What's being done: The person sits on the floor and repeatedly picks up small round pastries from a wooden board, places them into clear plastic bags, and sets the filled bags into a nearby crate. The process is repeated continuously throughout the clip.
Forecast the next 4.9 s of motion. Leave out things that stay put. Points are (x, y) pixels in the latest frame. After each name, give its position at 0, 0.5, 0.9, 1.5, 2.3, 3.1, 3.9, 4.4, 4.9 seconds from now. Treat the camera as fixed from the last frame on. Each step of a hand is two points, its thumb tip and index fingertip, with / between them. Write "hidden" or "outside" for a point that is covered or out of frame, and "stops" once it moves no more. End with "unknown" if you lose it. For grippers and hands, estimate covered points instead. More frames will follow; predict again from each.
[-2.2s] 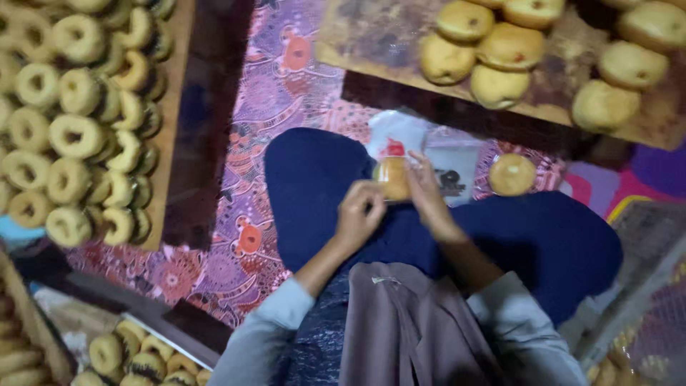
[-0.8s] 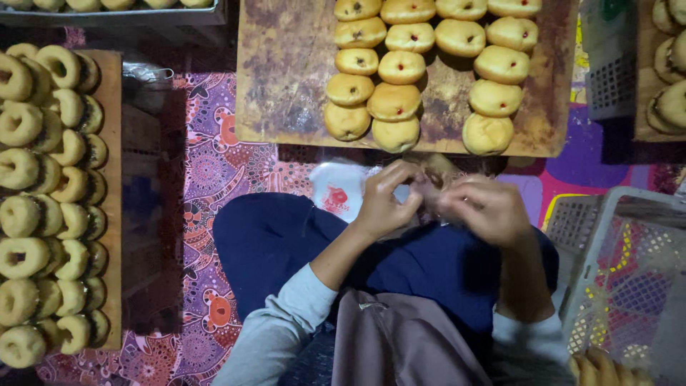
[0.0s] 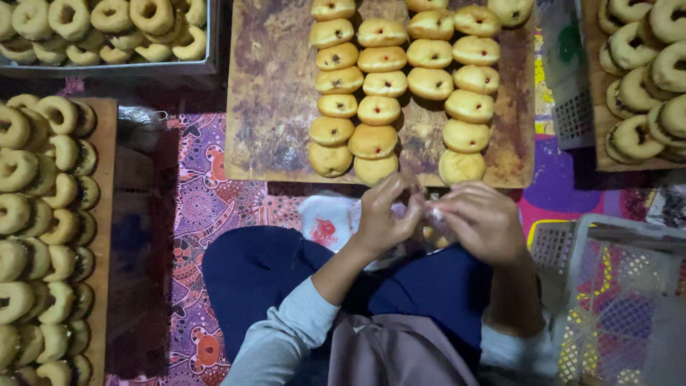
round golden pastry: (511, 9) (511, 9) (511, 9) (511, 9) (517, 4) (327, 174) (176, 367) (177, 345) (184, 311)
clear plastic bag with dark logo: (427, 209) (427, 187) (439, 175) (464, 157) (368, 105) (357, 157) (247, 314) (238, 297) (236, 275)
left hand: (416, 192)/(412, 190) (420, 181)/(421, 172) (429, 169)/(424, 162) (454, 191)/(441, 169) (313, 70)/(344, 59) (389, 235)/(356, 185) (230, 299)/(233, 287) (209, 312)/(191, 292) (210, 302)/(217, 305)
right hand: (439, 205)/(436, 194) (442, 191)/(441, 181) (456, 181)/(452, 175) (450, 170)/(462, 140) (508, 15)/(540, 1) (367, 175)/(379, 135) (224, 309)/(202, 300) (258, 295)/(252, 276) (250, 278)/(252, 279)

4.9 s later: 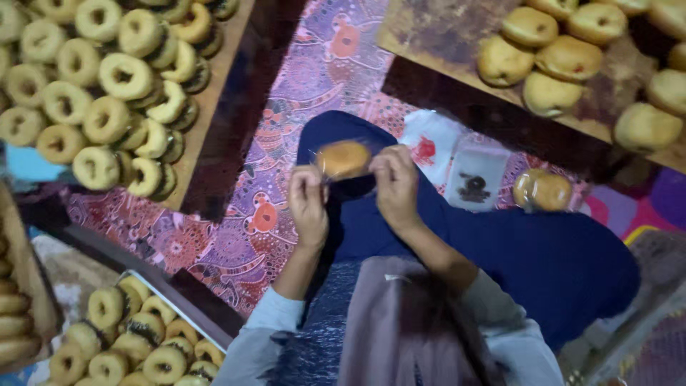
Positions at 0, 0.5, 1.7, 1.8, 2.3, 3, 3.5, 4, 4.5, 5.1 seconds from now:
bagged round pastry: (552, 192) (552, 192) (660, 366) hidden hidden hidden hidden hidden hidden hidden
bagged round pastry: (526, 188) hidden (642, 363) hidden hidden hidden hidden hidden hidden hidden
round golden pastry: (343, 160) (525, 185) (665, 358) hidden hidden hidden hidden hidden hidden hidden
clear plastic bag with dark logo: (345, 162) (510, 186) (648, 356) hidden hidden hidden hidden hidden hidden hidden
round jam-filled pastry: (646, 127) (646, 127) (646, 127) (646, 127) (646, 127) (646, 127) (610, 150) (545, 148) (445, 160) (436, 156)
clear plastic bag with red logo: (428, 145) (428, 145) (428, 145) (428, 145) (433, 135) (537, 142) (511, 114) (548, 145) (450, 157) (434, 153)
left hand: (313, 177)/(319, 183) (486, 183)/(483, 184) (483, 167)/(481, 151) (458, 147)/(455, 138) (440, 156)/(447, 149) (510, 138)/(511, 110) (470, 75)/(504, 82) (551, 219)/(494, 153) (418, 138)/(429, 115) (413, 147)/(414, 123)
right hand: (376, 165)/(372, 169) (526, 176)/(523, 173) (646, 361)/(669, 364) (628, 352)/(641, 342) (473, 147)/(491, 130) (511, 180)/(527, 152) (593, 157)/(632, 152) (509, 160)/(583, 132) (431, 183)/(476, 140) (431, 182)/(446, 158)

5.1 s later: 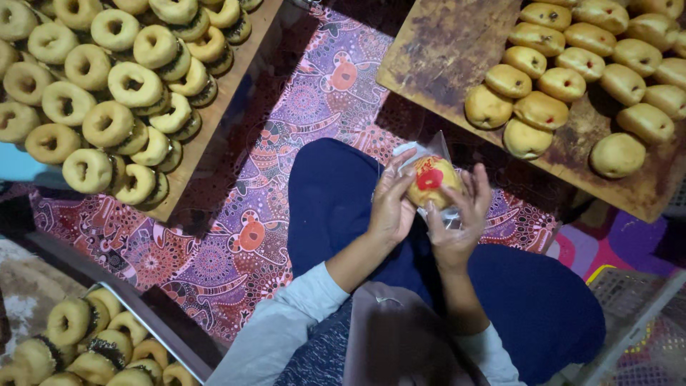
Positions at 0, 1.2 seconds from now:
round jam-filled pastry: (432, 182) (387, 199)
clear plastic bag with red logo: (431, 179) (390, 200)
left hand: (411, 172)/(414, 151) (356, 198)/(339, 171)
right hand: (427, 205)/(443, 184) (385, 216)/(396, 183)

